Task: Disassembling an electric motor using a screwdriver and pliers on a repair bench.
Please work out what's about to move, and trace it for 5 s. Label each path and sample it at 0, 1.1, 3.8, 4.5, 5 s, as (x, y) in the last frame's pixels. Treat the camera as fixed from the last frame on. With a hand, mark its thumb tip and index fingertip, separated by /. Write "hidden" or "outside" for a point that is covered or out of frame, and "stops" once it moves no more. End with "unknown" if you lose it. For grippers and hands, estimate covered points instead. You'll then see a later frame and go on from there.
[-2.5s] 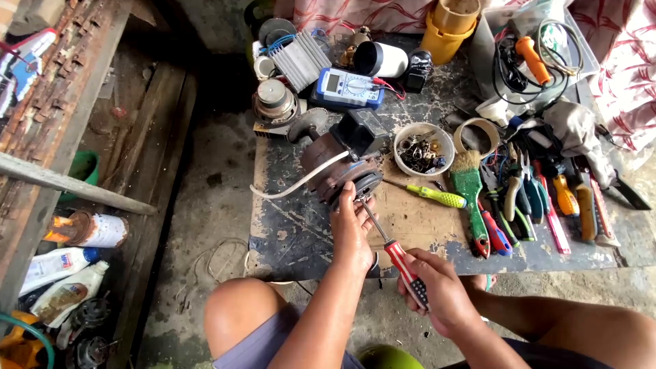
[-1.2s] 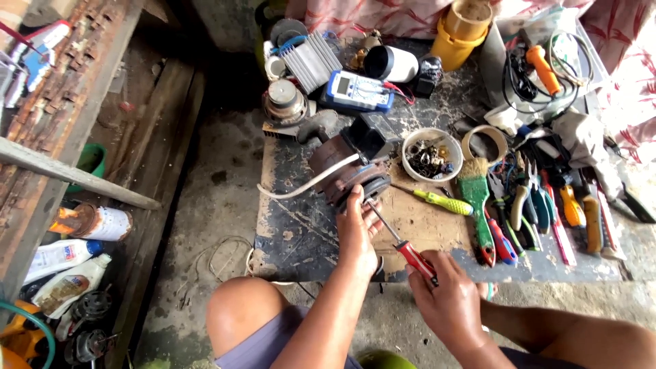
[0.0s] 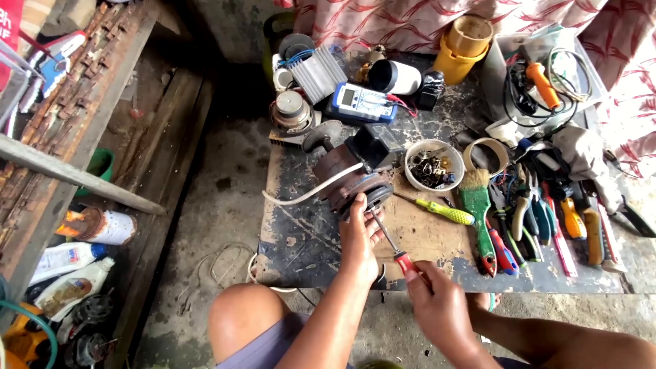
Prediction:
red-handled screwdriver: (403, 261) (416, 257) (420, 270) (406, 253) (418, 252)
left hand: (360, 197)/(364, 209) (363, 196)/(364, 205) (366, 195)/(362, 198) (359, 211)/(346, 212) (366, 217)/(361, 198)
right hand: (409, 273)/(406, 277) (419, 268)/(423, 260) (418, 279)/(408, 287) (411, 274)/(413, 265) (427, 271)/(431, 256)

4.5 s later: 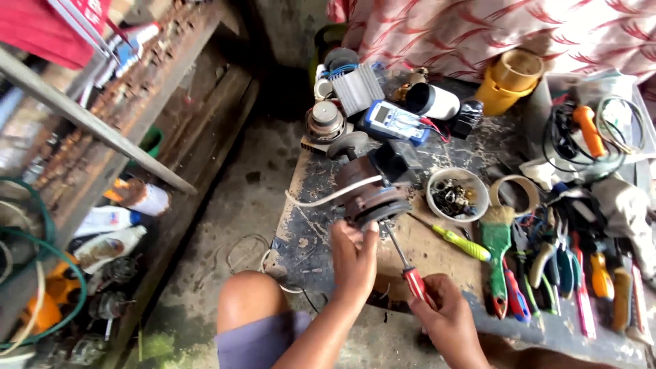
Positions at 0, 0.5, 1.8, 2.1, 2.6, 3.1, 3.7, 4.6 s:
red-handled screwdriver: (411, 277) (421, 277) stops
left hand: (370, 227)/(358, 225) (375, 233)/(373, 214) (367, 234)/(363, 215) (370, 236)/(366, 223) (365, 235)/(365, 228) stops
right hand: (412, 298)/(415, 289) (427, 298)/(434, 284) (415, 305)/(427, 293) (437, 284)/(425, 295) (439, 286)/(426, 295) (431, 293)/(421, 291) (419, 299)/(428, 286) (431, 287)/(420, 296)

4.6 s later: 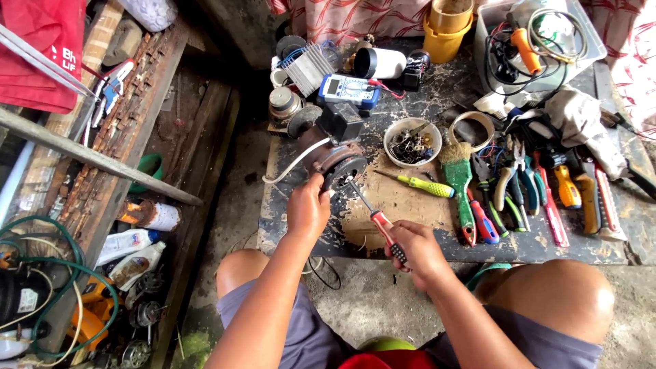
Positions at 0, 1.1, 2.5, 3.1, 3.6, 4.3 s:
left hand: (328, 196)/(327, 191) (331, 189)/(319, 188) (332, 186)/(320, 174) (333, 191)/(323, 188) (332, 192)/(320, 193) (358, 194)/(364, 190)
right hand: (391, 225)/(384, 236) (381, 235)/(381, 232) (389, 232)/(387, 236) (387, 228)/(382, 236) (384, 234)/(387, 234) (387, 229)/(382, 236)

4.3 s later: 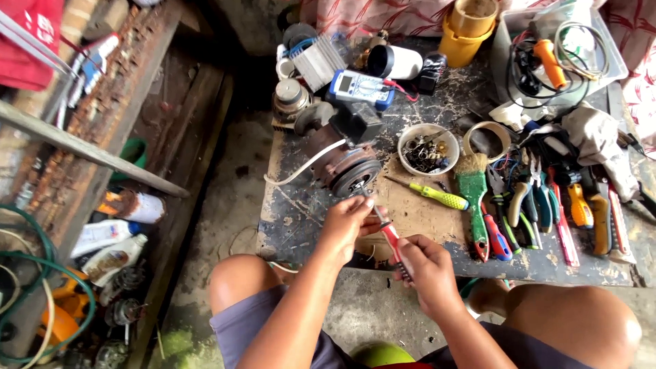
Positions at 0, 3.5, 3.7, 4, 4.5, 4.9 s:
red-handled screwdriver: (392, 238) hidden (410, 235) (406, 234) (401, 233) (419, 230)
left hand: (373, 202)/(378, 198) (340, 165)/(356, 173) (340, 167)/(352, 183) (348, 170)/(348, 189) (346, 175)/(361, 180) (339, 172)/(359, 181)

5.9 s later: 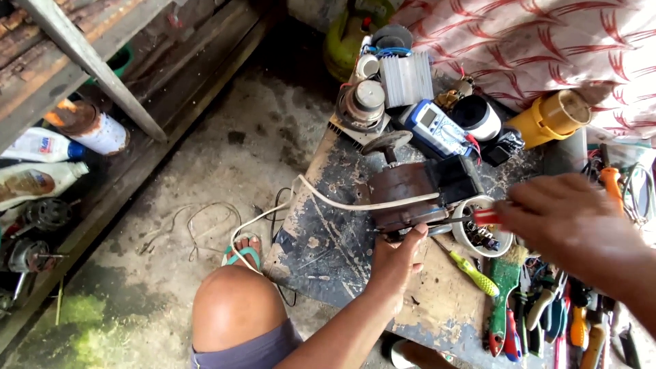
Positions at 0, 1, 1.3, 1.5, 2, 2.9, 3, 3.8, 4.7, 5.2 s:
red-handled screwdriver: (482, 217) (459, 234) (479, 232) (540, 271) (443, 362) outside outside outside outside (444, 363)
black round motor fan: (416, 232) (413, 237) hidden hidden hidden (320, 344) stops
left hand: (425, 225)/(393, 233) (414, 246)/(407, 252) (437, 269)/(428, 263) (435, 266)/(437, 260) (412, 254)/(405, 237) (415, 237)/(417, 235) (416, 238)/(417, 234) (409, 238)/(411, 242) (409, 242)/(407, 235) (401, 234)/(413, 227)
right hand: (533, 237)/(491, 216) (466, 237)/(484, 242) (497, 244)/(513, 248) (542, 284)/(552, 272) outside outside outside outside outside outside

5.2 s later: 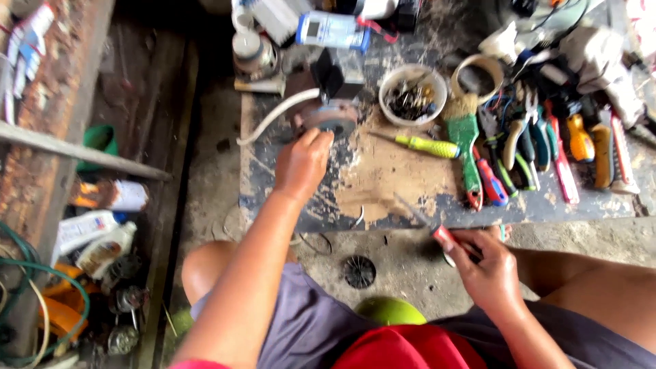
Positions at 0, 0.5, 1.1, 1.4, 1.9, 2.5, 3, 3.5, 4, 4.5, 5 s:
red-handled screwdriver: (443, 237) (431, 187) (436, 180) stops
black round motor fan: (359, 272) (359, 272) (351, 275) (348, 277) (340, 280) (357, 287) (363, 298) (370, 311) (378, 310) (382, 309) (373, 305)
left hand: (326, 144)/(333, 134) (296, 179)/(295, 161) (191, 345)/(169, 315) outside (212, 265)/(214, 255) (367, 314)/(364, 303) (363, 340)/(341, 295) (365, 356)/(345, 321) outside/(337, 306) outside/(345, 309) (379, 366)/(344, 297)
right hand: (445, 244)/(449, 235) (415, 208)/(414, 188) (383, 287)/(382, 286) (346, 283)/(346, 280) (352, 285)/(351, 281) (379, 312)/(368, 291) (364, 318)/(364, 296) (374, 320)/(373, 300) (370, 324)/(368, 306) (380, 318)/(380, 307) (378, 318)/(381, 322)

